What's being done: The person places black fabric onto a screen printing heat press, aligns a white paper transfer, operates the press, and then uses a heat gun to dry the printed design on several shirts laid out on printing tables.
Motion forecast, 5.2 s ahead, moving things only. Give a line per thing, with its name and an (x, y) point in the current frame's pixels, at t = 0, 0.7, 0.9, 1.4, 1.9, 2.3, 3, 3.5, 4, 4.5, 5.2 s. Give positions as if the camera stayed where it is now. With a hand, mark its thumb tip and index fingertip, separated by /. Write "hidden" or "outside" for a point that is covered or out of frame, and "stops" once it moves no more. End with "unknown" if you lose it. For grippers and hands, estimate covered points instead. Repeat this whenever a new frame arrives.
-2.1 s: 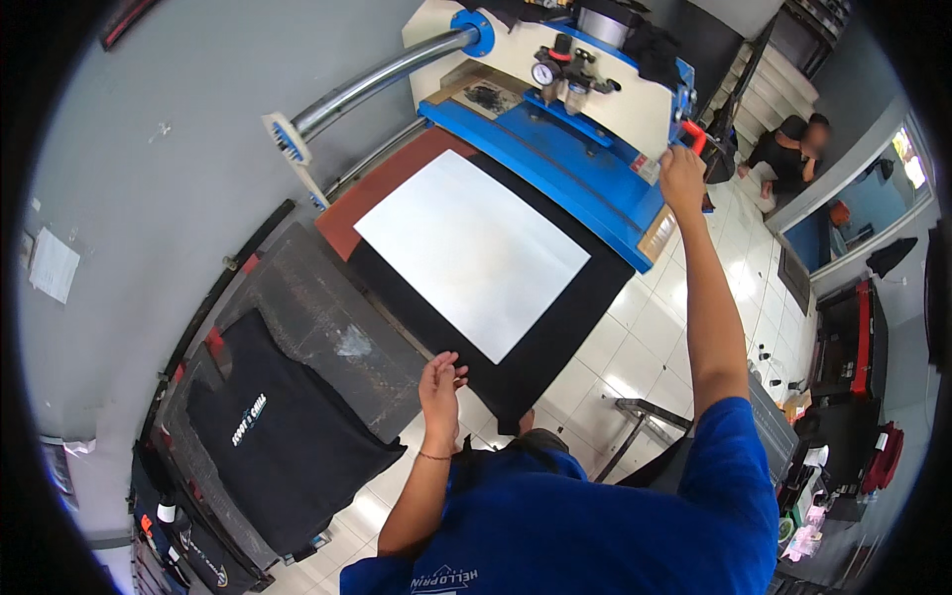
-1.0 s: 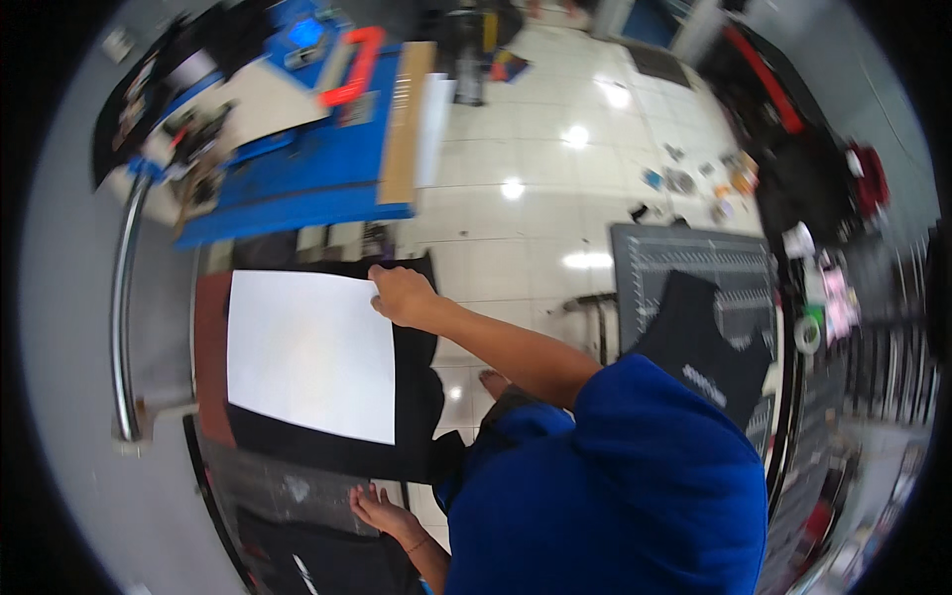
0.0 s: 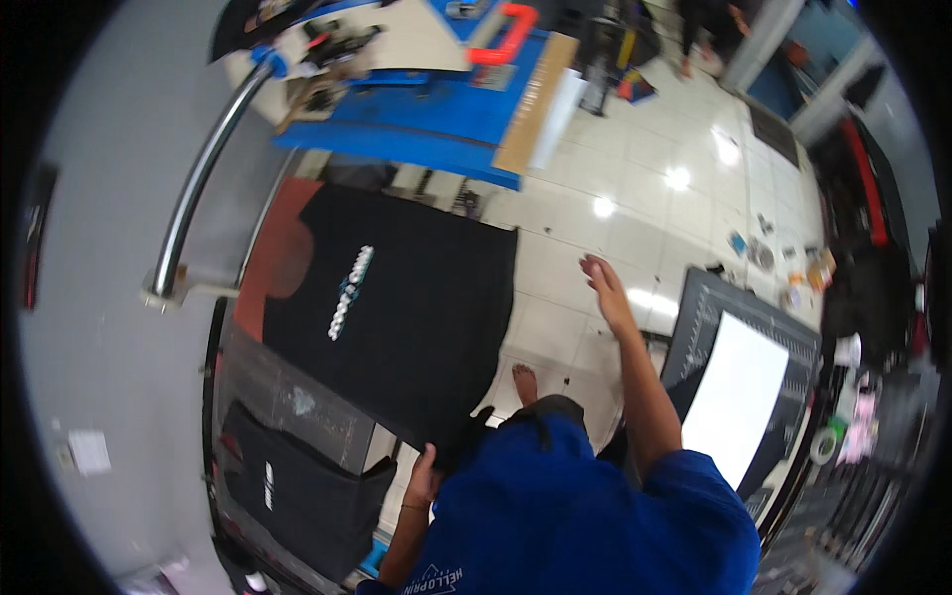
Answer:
black printed shirt panel: (402, 309) (301, 533) (245, 533) (209, 548) (309, 507) (307, 493) (307, 483) (300, 493) (270, 563) (210, 517) (279, 482)
left hand: (429, 446)/(445, 432) outside/(265, 593) outside/(215, 583) outside (348, 574)/(350, 573) (365, 575)/(368, 576) (302, 550)/(301, 557) (299, 548)/(308, 545) (246, 594)/(247, 586) (234, 572)/(241, 570) (308, 546)/(303, 548)
right hand: (603, 269)/(594, 259) (415, 244)/(350, 233) (154, 355)/(159, 335) (154, 462)/(158, 452) (360, 457)/(361, 454) (384, 454)/(385, 451) (325, 433)/(326, 417) (310, 441)/(322, 429) (217, 473)/(225, 465) (210, 443)/(217, 426) (316, 440)/(314, 422)

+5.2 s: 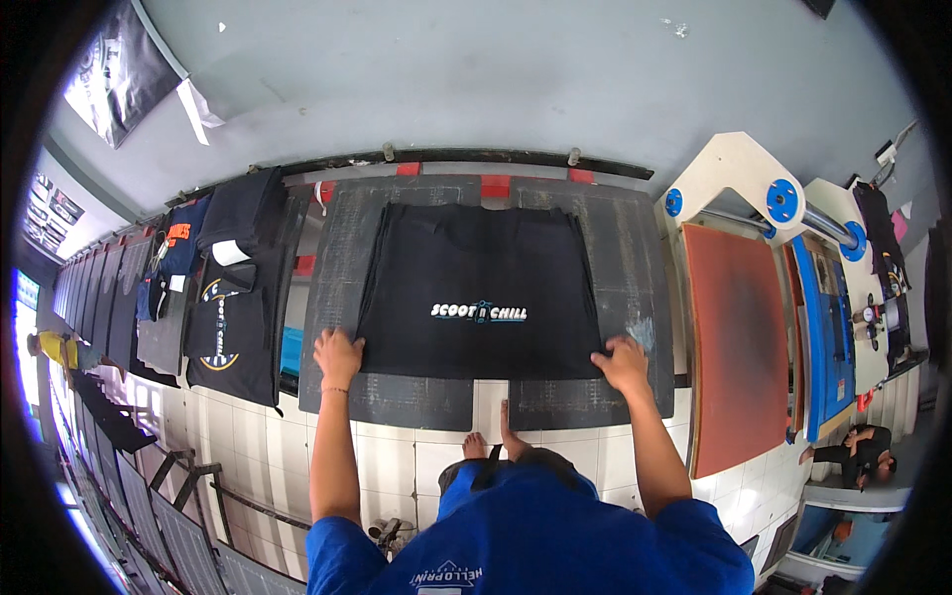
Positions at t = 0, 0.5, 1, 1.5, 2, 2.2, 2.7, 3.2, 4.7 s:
black printed shirt panel: (479, 297) (479, 313) (476, 300) (411, 260) stops
black printed shirt panel: hidden hidden hidden hidden (684, 576) (684, 576) outside outside (753, 559)
left hand: (364, 344)/(349, 334) (410, 258)/(405, 231) (399, 217)/(386, 199) (420, 230)/(406, 211) (381, 322)/(362, 302) (550, 405)/(557, 390) (622, 561)/(619, 557) (659, 553)/(638, 546) (786, 403)/(787, 348)
right hand: (594, 355)/(607, 346) (546, 253)/(549, 229) (565, 218)/(568, 203) (537, 228)/(549, 207) (644, 424)/(662, 414) (647, 525)/(659, 527) outside outside unknown

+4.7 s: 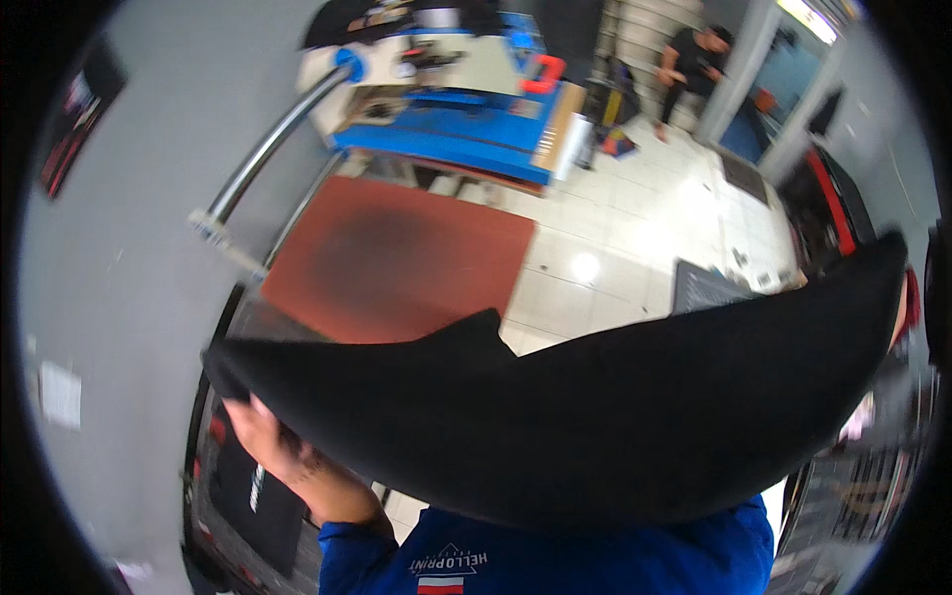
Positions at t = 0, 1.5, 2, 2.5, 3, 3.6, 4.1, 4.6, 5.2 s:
white paper sheet: hidden hidden hidden hidden (746, 521) (733, 541) (628, 278) (434, 294) (400, 287)
black printed shirt panel: (573, 424) (415, 297) (437, 303) (423, 293) stops
left hand: (256, 379)/(229, 341) (456, 452)/(457, 446) (496, 458)/(500, 461) (421, 361)/(421, 364) (295, 277)/(286, 268) (437, 259)/(426, 244) (481, 277)/(519, 277) (426, 364)/(434, 357) (389, 331)/(394, 327)
right hand: (882, 288)/(886, 254) (565, 224)/(567, 227) (580, 238)/(583, 240) (599, 257)/(600, 259) (705, 470)/(705, 473) (703, 586)/(701, 588) (544, 339)/(541, 320) (479, 372)/(456, 352) (505, 77)/(506, 63)

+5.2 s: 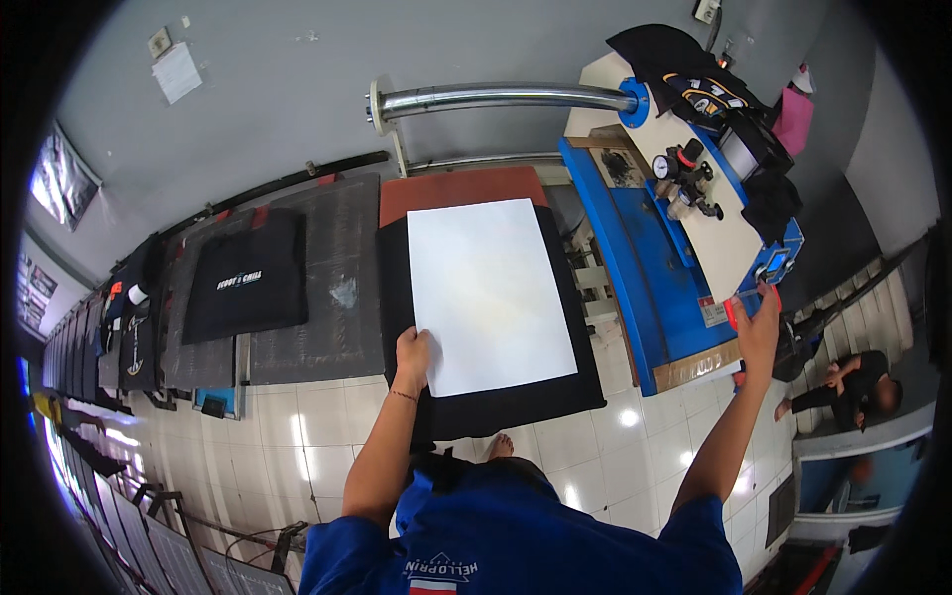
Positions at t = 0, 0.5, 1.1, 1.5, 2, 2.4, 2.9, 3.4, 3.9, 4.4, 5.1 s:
white paper sheet: (489, 297) (511, 291) (511, 291) hidden hidden hidden hidden hidden hidden hidden hidden
blue and cream heat press head: (677, 231) (679, 224) (661, 323) (603, 418) (580, 456) (572, 459) (600, 436) (584, 368) (572, 419) (574, 427) (570, 427)
right hand: (744, 299)/(761, 287) (720, 317)/(737, 317) (748, 501)/(789, 473) outside outside outside outside (683, 583)/(699, 561) outside outside outside

